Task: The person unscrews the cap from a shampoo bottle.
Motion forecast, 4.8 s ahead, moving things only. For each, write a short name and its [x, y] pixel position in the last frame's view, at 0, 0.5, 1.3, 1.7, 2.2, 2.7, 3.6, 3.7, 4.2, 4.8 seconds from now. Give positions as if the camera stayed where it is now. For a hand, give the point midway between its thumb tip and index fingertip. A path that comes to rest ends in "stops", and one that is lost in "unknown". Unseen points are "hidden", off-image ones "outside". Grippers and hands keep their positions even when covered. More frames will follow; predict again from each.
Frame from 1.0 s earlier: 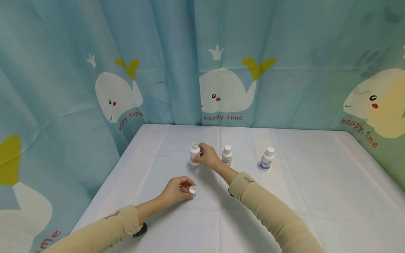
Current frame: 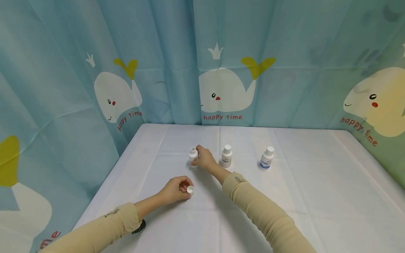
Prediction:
left hand: [191, 193] [190, 193] [191, 193] [190, 185] [188, 180] [191, 176] [198, 166] [200, 165] [208, 156] [217, 146]
right hand: [192, 159] [192, 159] [196, 159] [199, 160] [205, 167] [212, 174] [239, 180] [242, 180] [250, 182] [250, 171]

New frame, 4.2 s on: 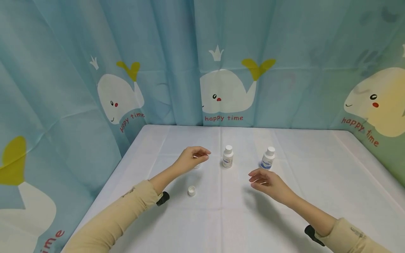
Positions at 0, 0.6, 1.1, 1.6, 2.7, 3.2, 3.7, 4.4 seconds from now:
left hand: [209, 156] [218, 146] [225, 143] [229, 141] [234, 147] stops
right hand: [251, 181] [251, 171] [246, 167] [240, 161] [228, 158] stops

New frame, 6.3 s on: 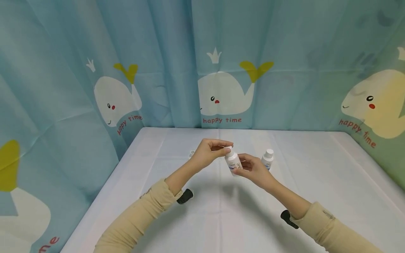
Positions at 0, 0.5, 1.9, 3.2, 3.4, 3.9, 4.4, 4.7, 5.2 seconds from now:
small white bottle with cap: [234, 161] [236, 161] [238, 162] [240, 157] stops
left hand: [231, 147] [233, 150] [235, 151] [235, 146] [235, 146] [234, 144] [240, 139] [237, 137] [235, 141]
right hand: [232, 165] [235, 166] [239, 165] [239, 160] [238, 159] [236, 158] [238, 157] stops

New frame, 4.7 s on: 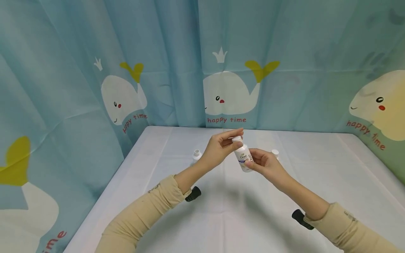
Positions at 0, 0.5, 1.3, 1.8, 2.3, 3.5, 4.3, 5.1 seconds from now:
left hand: [242, 137] [240, 141] [237, 142] [237, 143] [235, 145] [238, 145] [237, 146] [237, 140]

